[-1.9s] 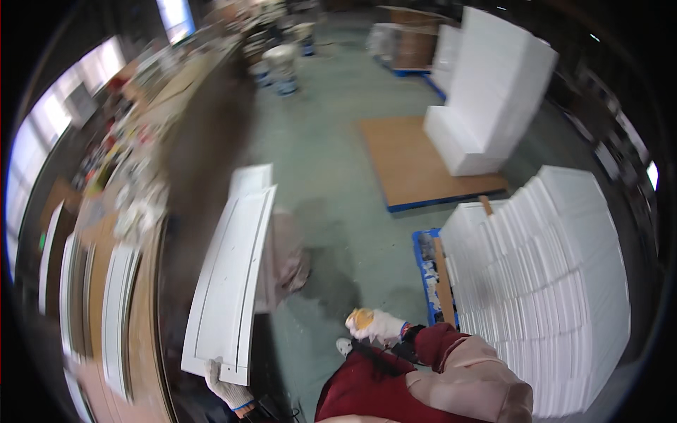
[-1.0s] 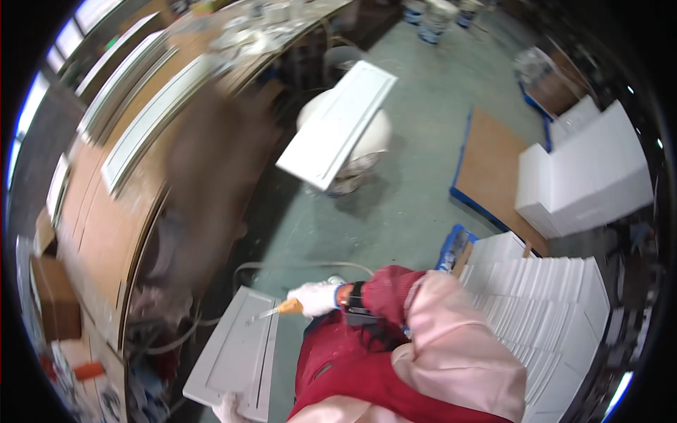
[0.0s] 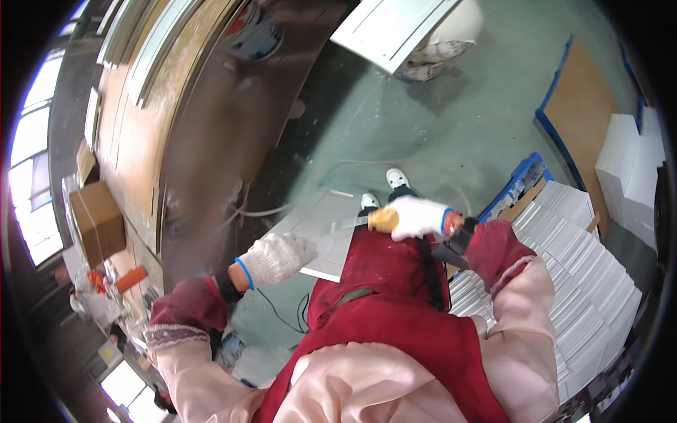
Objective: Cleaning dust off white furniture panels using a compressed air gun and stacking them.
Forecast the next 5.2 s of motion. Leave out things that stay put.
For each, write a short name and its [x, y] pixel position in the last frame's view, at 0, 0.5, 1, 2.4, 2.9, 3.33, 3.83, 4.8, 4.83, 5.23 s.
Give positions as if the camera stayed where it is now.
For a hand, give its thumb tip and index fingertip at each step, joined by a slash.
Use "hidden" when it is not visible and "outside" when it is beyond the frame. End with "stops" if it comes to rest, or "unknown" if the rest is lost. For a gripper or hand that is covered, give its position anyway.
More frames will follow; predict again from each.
white furniture panel: [320, 229] [294, 242] [187, 149] outside outside outside outside [166, 3] stops
white furniture panel: [400, 19] [400, 19] [400, 19] [400, 19] [400, 19] [400, 19] [400, 19] [400, 19] [400, 19] outside
yellow compressed air gun: [382, 220] [409, 185] [416, 162] [379, 133] [366, 139] [355, 143] [371, 155] [374, 149] [374, 150] [402, 155]
left hand: [292, 264]/[307, 254] [270, 275]/[264, 263] [157, 293]/[154, 285] [168, 49]/[152, 36] [201, 11]/outside [201, 6]/outside [204, 6]/outside [223, 12]/outside [239, 9]/outside [371, 59]/[372, 73]
right hand: [394, 226]/[391, 219] [416, 201]/[416, 192] [413, 180]/[417, 174] [357, 143]/[366, 140] [352, 152]/[357, 151] [345, 153]/[351, 148] [352, 161]/[364, 160] [354, 155]/[362, 149] [356, 157]/[364, 151] [396, 164]/[391, 152]

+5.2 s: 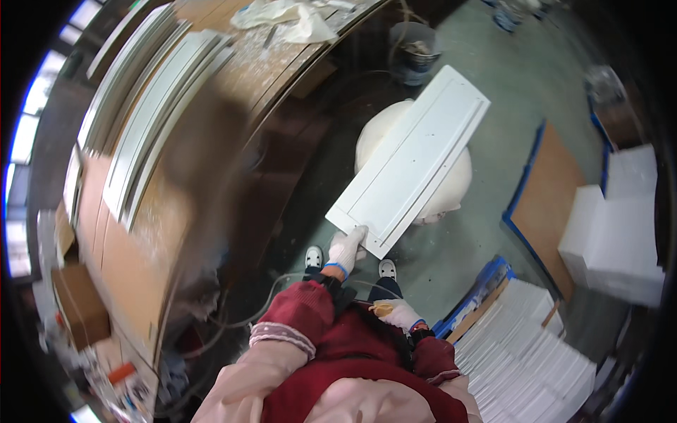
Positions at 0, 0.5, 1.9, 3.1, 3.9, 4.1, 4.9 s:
white furniture panel: [413, 162] [430, 165] outside outside [353, 419] [357, 413] outside
yellow compressed air gun: [381, 310] [418, 303] [397, 320] [342, 380] [353, 344] [356, 340] [381, 296]
left hand: [361, 228]/[360, 235] [369, 229]/[369, 242] outside outside outside/[358, 419] [366, 420]/[361, 415] outside
right hand: [376, 319]/[371, 306] [415, 316]/[407, 302] [396, 324]/[386, 328] [351, 378]/[346, 377] [361, 341]/[352, 342] [372, 341]/[361, 341] [390, 305]/[389, 297]

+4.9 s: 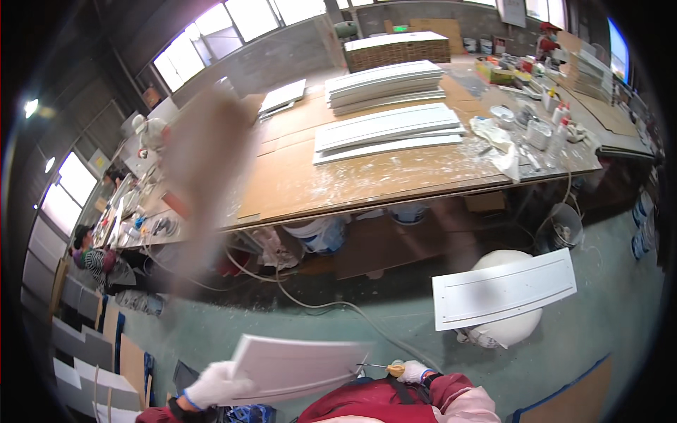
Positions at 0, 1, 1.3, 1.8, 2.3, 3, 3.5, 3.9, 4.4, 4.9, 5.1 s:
white furniture panel: [301, 367] [377, 138] [377, 132] [376, 121] stops
white furniture panel: [506, 290] [506, 290] [506, 290] [506, 290] [498, 293] [496, 296] [461, 305] [279, 378] outside outside outside
yellow compressed air gun: [396, 369] [416, 333] [408, 327] [413, 332] [413, 355] [413, 387] [412, 373] [411, 359] [319, 367] [330, 392] [323, 379]
left hand: [250, 389]/[249, 378] [315, 149]/[320, 151] [321, 142]/[327, 146] [417, 261]/[415, 264] [474, 318]/[463, 321] [446, 309]/[445, 309] [435, 334]/[432, 327] outside/[248, 420] outside outside outside
right hand: [395, 380]/[399, 375] [408, 333]/[410, 337] [389, 321]/[392, 325] [403, 333]/[404, 334] [410, 373]/[406, 370] [407, 394]/[405, 387] [421, 389]/[417, 383] [407, 375]/[402, 371] [325, 372]/[324, 367] [335, 396]/[334, 393] [325, 385]/[322, 378]

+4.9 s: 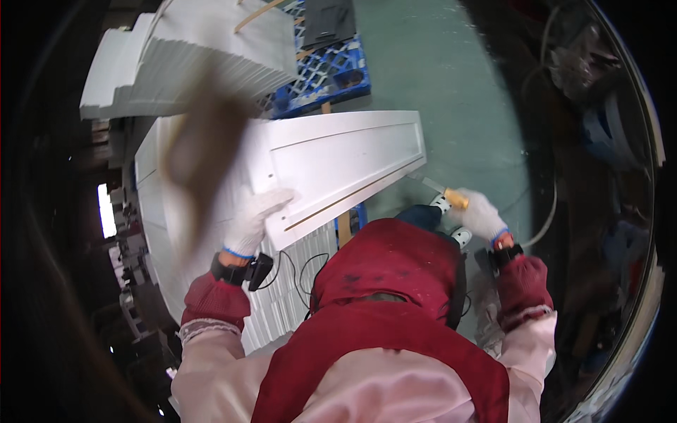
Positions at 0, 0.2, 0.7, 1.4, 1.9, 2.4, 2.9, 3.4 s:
white furniture panel: [341, 167] [357, 160] [406, 207] [420, 199] [439, 149] [465, 112] [493, 74] [554, 54]
yellow compressed air gun: [455, 198] [474, 189] [489, 214] [486, 227] [552, 208] [585, 87] hidden hidden
left hand: [280, 196]/[285, 183] [309, 182]/[313, 176] [364, 217]/[370, 211] [381, 208]/[387, 200] [402, 159]/[398, 148] [446, 121]/[428, 117] [484, 90]/[466, 87] outside
right hand: [451, 209]/[453, 201] [468, 197]/[474, 185] [487, 231]/[484, 220] [484, 237]/[483, 224] [534, 210]/[538, 206] [584, 78]/[583, 83] [568, 68]/[570, 73] [580, 145]/[571, 162]

